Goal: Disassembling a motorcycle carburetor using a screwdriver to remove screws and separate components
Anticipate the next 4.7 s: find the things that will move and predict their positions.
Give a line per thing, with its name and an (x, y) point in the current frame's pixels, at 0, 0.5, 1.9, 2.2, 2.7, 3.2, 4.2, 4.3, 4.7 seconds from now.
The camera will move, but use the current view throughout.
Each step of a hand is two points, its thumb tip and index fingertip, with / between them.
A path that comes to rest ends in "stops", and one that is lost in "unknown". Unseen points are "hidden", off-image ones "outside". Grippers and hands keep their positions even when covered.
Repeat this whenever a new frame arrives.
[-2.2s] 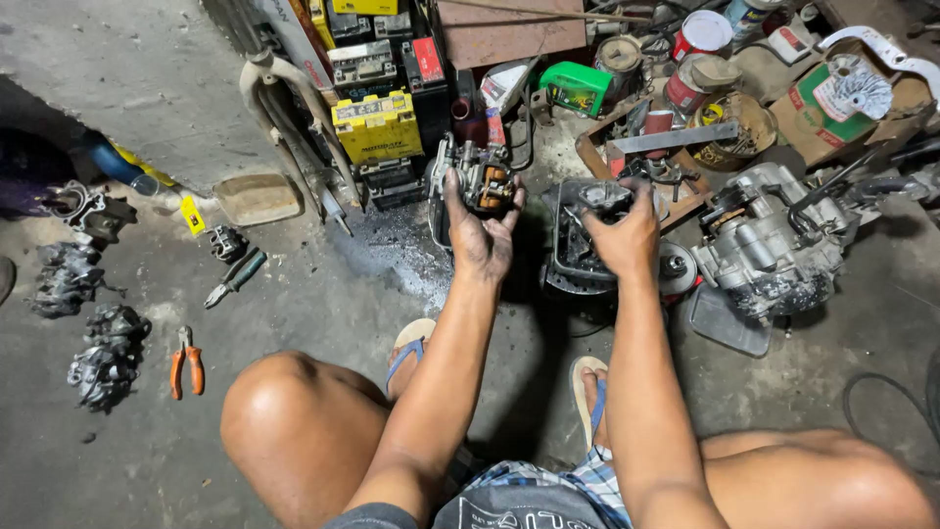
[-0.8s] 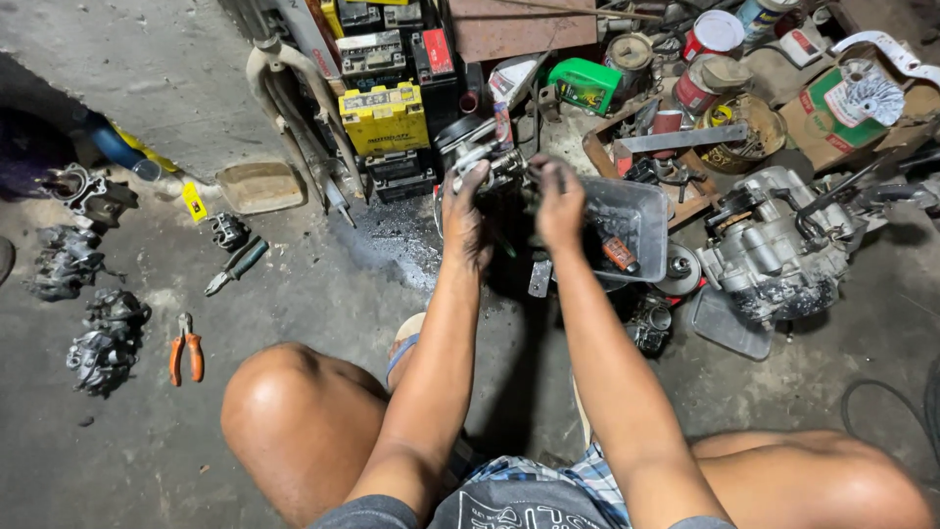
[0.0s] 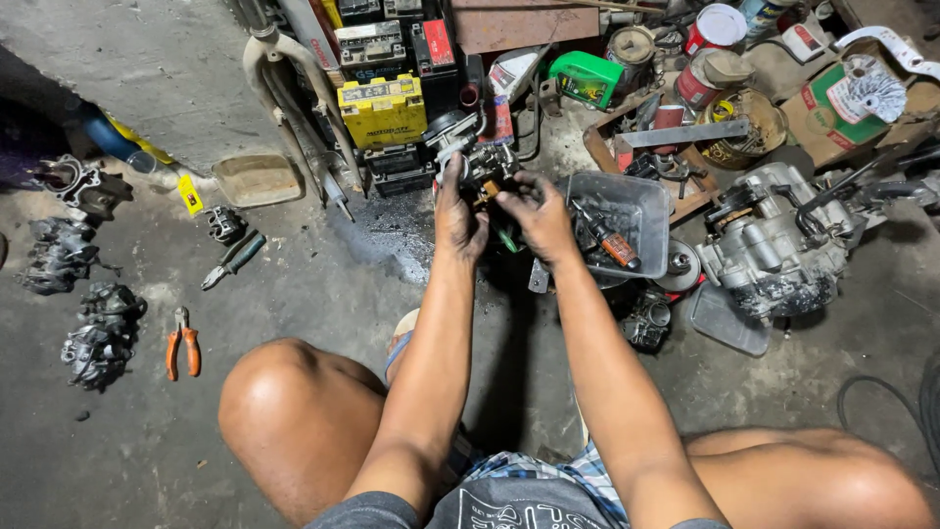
metal carburetor with black cap: (476, 162) (464, 156) (478, 148) (479, 145) (490, 191) (487, 186) (483, 193) stops
orange and black screwdriver: (609, 241) (609, 241) (600, 220) (625, 218) (618, 198) (594, 199) (595, 202) (598, 201) (589, 206)
left hand: (454, 147)/(470, 152) (444, 152)/(467, 158) (448, 149)/(453, 143) (442, 149)/(456, 146) (460, 152)/(466, 157) (450, 149)/(466, 159) (450, 155)/(460, 160) (451, 154)/(457, 155) (451, 154)/(450, 147)
right hand: (496, 199)/(513, 177) (481, 197)/(496, 183) (602, 239)/(614, 227) (629, 225)/(640, 216) (616, 210)/(617, 186) (594, 211)/(594, 191) (588, 222)/(595, 191) (600, 212)/(605, 187) (611, 191)/(601, 194)

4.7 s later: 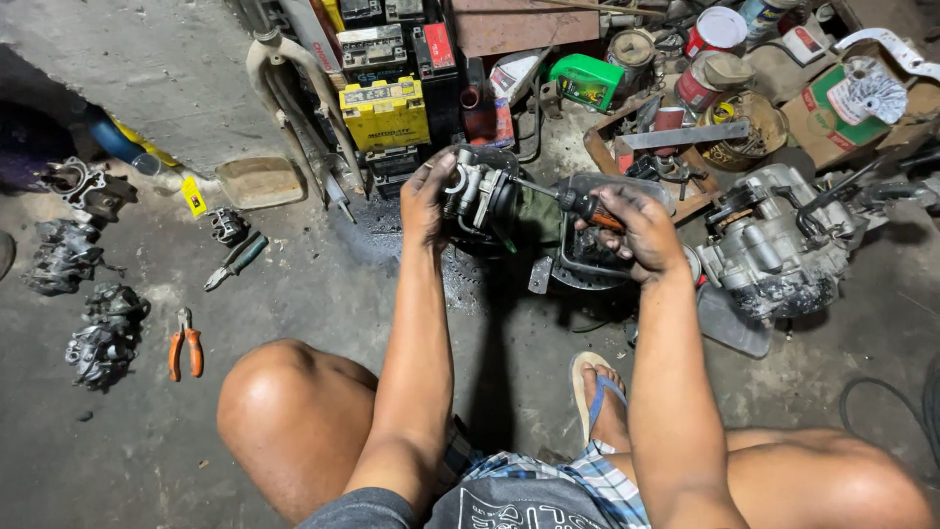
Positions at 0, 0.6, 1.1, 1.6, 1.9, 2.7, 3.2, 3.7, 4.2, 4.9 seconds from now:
orange and black screwdriver: (585, 207) (588, 211) (592, 208) (598, 206) (600, 199) (595, 187) (591, 188) (590, 184) (577, 181) (570, 177)
left hand: (448, 156)/(448, 150) (461, 162)/(455, 164) (468, 158)/(461, 160) (470, 158)/(464, 161) (473, 159)/(467, 161) (459, 157)/(459, 170) (453, 156)/(455, 170) (451, 156)/(452, 170) (438, 158)/(443, 172) (434, 158)/(440, 169)
right hand: (607, 193)/(598, 195) (612, 192)/(615, 190) (611, 194)/(606, 201) (622, 187)/(621, 187) (627, 176)/(626, 179) (622, 177)/(630, 172) (620, 172)/(621, 177) (624, 168)/(623, 173) (616, 161)/(611, 169) (599, 165)/(610, 158)

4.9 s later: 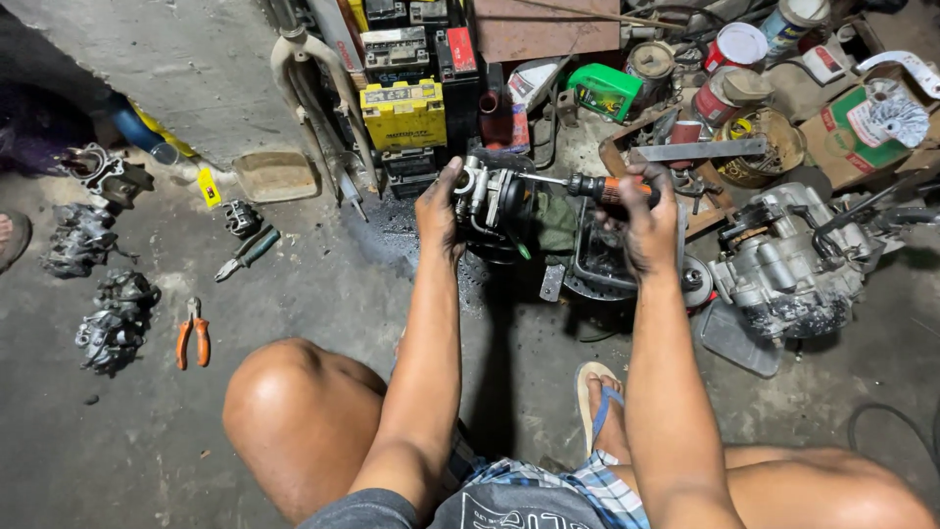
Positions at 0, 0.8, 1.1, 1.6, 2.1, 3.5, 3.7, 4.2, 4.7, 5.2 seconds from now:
metal carburetor with black cap: (489, 198) (490, 197) (490, 196) (493, 194) (497, 193) (500, 192) (524, 196) (575, 215) (575, 208) (573, 204)
orange and black screwdriver: (592, 187) (593, 186) (593, 186) (597, 184) (635, 184) (565, 172) (604, 180) (641, 219) stops
left hand: (456, 162)/(461, 173) (453, 159)/(459, 172) (452, 161)/(462, 175) (454, 159)/(466, 174) (457, 157)/(470, 175) (466, 158)/(481, 175) (490, 154)/(502, 170) (544, 168)/(545, 180) (540, 169)/(548, 184) (534, 168)/(544, 183)
right hand: (622, 177)/(632, 170) (639, 170)/(629, 179) (618, 179)/(631, 166) (640, 165)/(643, 171) (629, 156)/(635, 163) (537, 185)/(544, 173) (579, 188)/(585, 180) (628, 228)/(640, 226) (611, 214)/(622, 200) (602, 211)/(614, 192)

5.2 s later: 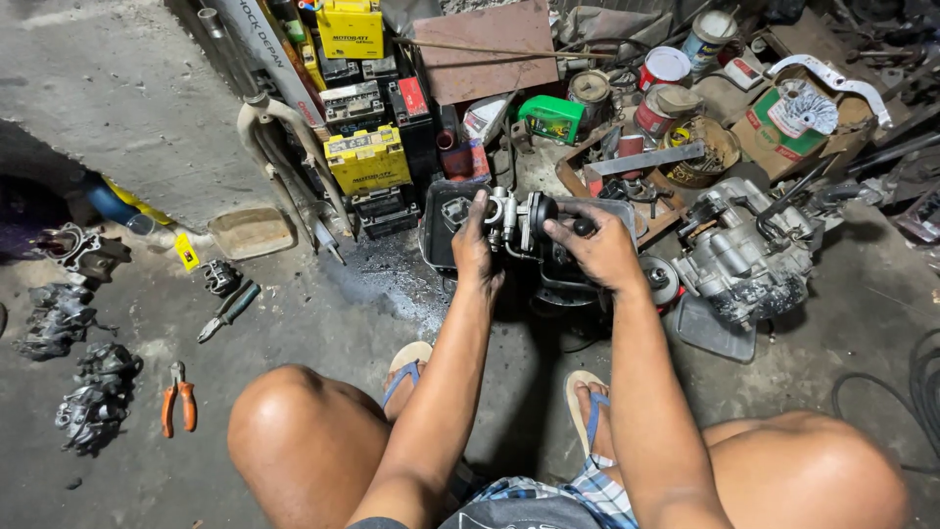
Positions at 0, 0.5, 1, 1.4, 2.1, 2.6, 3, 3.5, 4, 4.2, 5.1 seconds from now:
metal carburetor with black cap: (520, 223) (530, 223) (523, 218) (516, 212) (513, 211) (511, 211) (497, 206) (481, 197) (470, 195) stops
orange and black screwdriver: (582, 226) (584, 223) (582, 229) (579, 226) (578, 230) (577, 229) (596, 227) (624, 199) (625, 188) (614, 192) (586, 202)
left hand: (479, 196)/(491, 208) (500, 198)/(504, 211) (487, 196)/(499, 204) (479, 196)/(492, 197) (470, 195)/(488, 196) (470, 195)/(487, 196) (456, 195)/(479, 195) (429, 190)/(464, 190) (421, 198)/(452, 193) (417, 198)/(449, 193) (416, 192)/(453, 195)
right hand: (546, 226)/(556, 209) (546, 230)/(563, 207) (552, 221)/(561, 208) (549, 235)/(556, 225) (545, 234)/(552, 225) (546, 234)/(555, 227) (590, 199)/(583, 207) (693, 180)/(685, 182) (664, 180)/(685, 178) (652, 187)/(675, 183) (599, 196)/(629, 190)

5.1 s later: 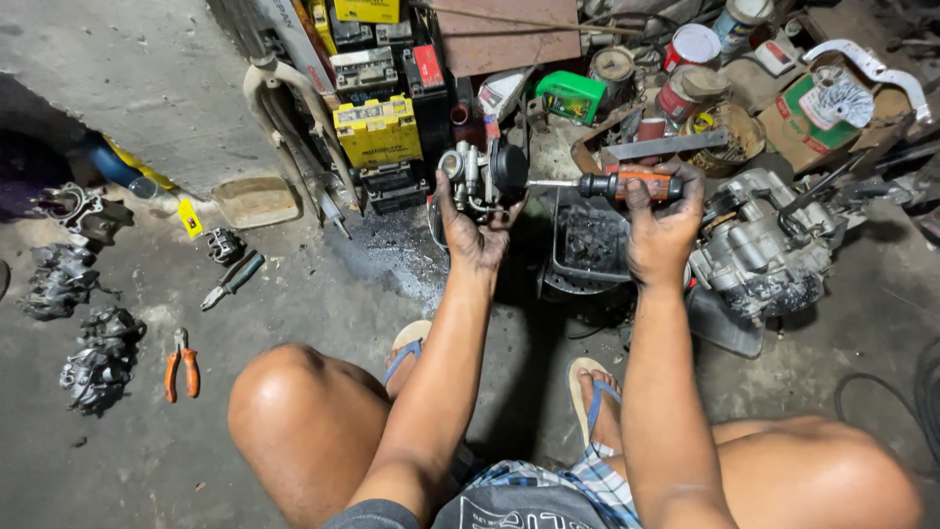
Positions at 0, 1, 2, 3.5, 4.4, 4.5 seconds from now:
right hand: (629, 180)/(660, 174) (628, 181)/(660, 174) (628, 188)/(649, 175) (619, 190)/(642, 178) (610, 205)/(638, 185) (621, 193)/(643, 180)

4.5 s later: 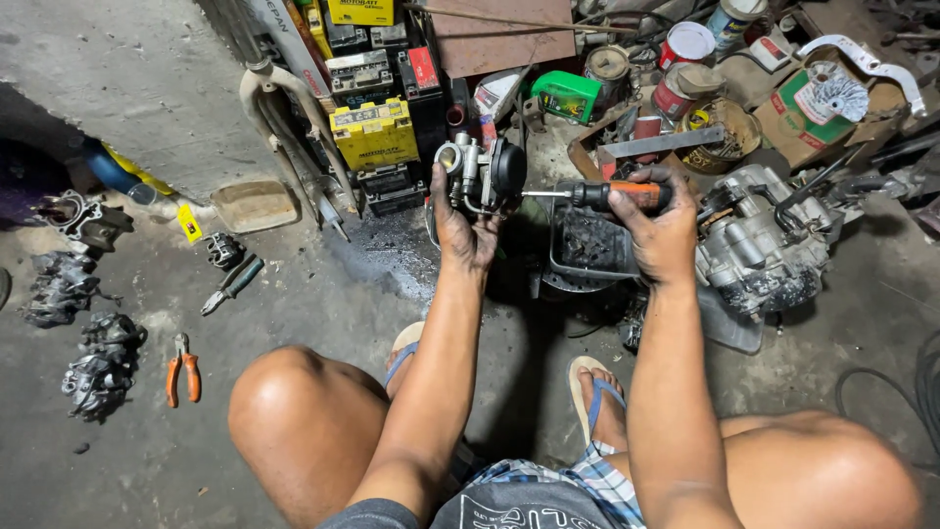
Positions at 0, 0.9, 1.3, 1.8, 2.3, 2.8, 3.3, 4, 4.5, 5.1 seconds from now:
right hand: (617, 192)/(639, 178) (625, 192)/(646, 181) (623, 192)/(646, 181) (615, 194)/(641, 182) (616, 195)/(643, 180) (617, 197)/(643, 183) (611, 201)/(640, 184) (611, 205)/(640, 186) (603, 206)/(630, 187) (611, 204)/(637, 186)

